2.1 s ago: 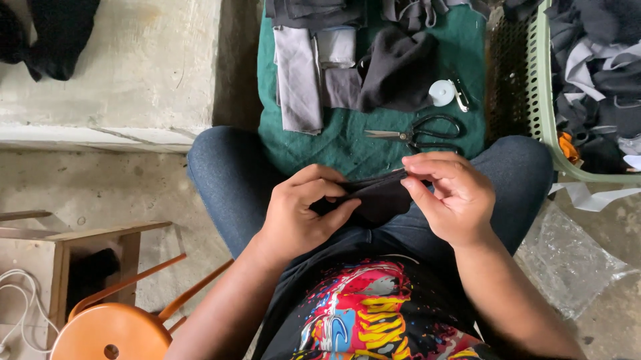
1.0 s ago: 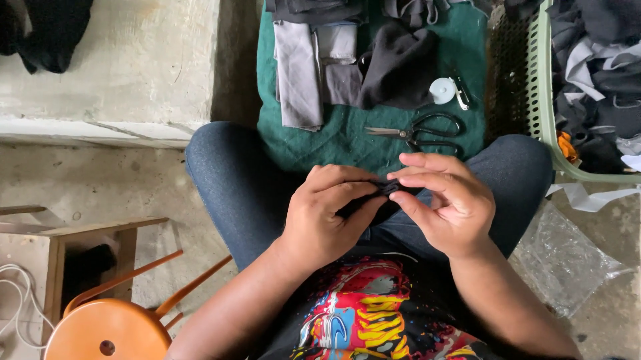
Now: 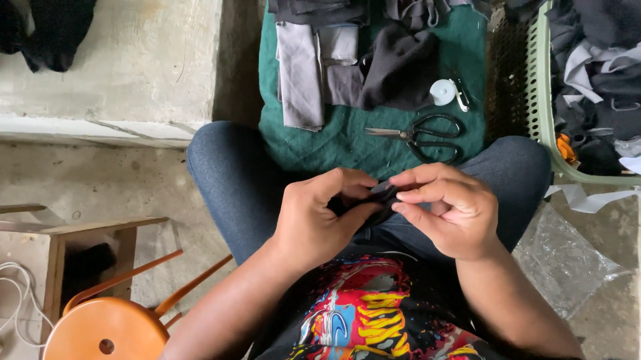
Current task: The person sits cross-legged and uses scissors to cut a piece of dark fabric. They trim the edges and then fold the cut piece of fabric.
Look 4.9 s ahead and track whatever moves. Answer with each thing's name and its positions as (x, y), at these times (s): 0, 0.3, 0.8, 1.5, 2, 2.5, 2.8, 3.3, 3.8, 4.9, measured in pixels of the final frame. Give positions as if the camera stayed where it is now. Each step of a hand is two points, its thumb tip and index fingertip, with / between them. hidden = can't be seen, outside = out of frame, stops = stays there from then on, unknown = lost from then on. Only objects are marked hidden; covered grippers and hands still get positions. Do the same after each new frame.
left hand: (373, 204)/(374, 182) (372, 203)/(379, 181) (378, 199)/(393, 197) (376, 199)/(382, 188) (378, 201)/(382, 185) (381, 203)/(384, 185) (381, 204)/(383, 186) (380, 204)/(383, 188) (380, 215)/(381, 201) (358, 222)/(350, 208)
right hand: (393, 206)/(401, 201) (393, 203)/(400, 200) (389, 205)/(399, 199) (390, 198)/(397, 195) (386, 194)/(390, 193) (384, 200)/(389, 189) (383, 203)/(388, 191) (385, 202)/(388, 194) (392, 198)/(400, 192) (406, 194)/(411, 186)

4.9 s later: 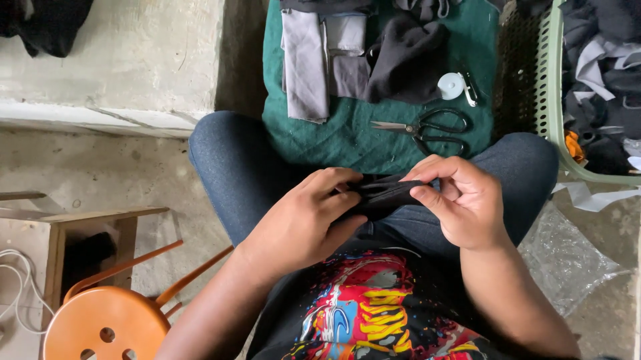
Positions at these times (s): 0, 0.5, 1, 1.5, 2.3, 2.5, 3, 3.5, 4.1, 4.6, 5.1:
folded black fabric piece: (382, 195) (382, 198) (385, 197) (382, 200) (385, 194) (382, 196) (382, 196) (379, 210) (383, 200) (381, 194) (377, 190)
left hand: (365, 219)/(357, 204) (365, 216)/(356, 217) (363, 212)/(357, 205) (362, 203)/(351, 201) (371, 189)/(358, 177) (362, 184)/(337, 151) (363, 193)/(363, 182) (359, 195)/(361, 188) (377, 190)/(369, 208) (370, 192)/(362, 140) (363, 190)/(363, 190)
right hand: (414, 190)/(419, 182) (411, 187)/(417, 180) (418, 182)/(426, 176) (414, 177)/(422, 171) (416, 170)/(432, 159) (420, 169)/(438, 158) (406, 203)/(446, 161) (394, 199)/(395, 189) (402, 167)/(406, 173) (405, 163)/(408, 163) (385, 193)/(391, 178)

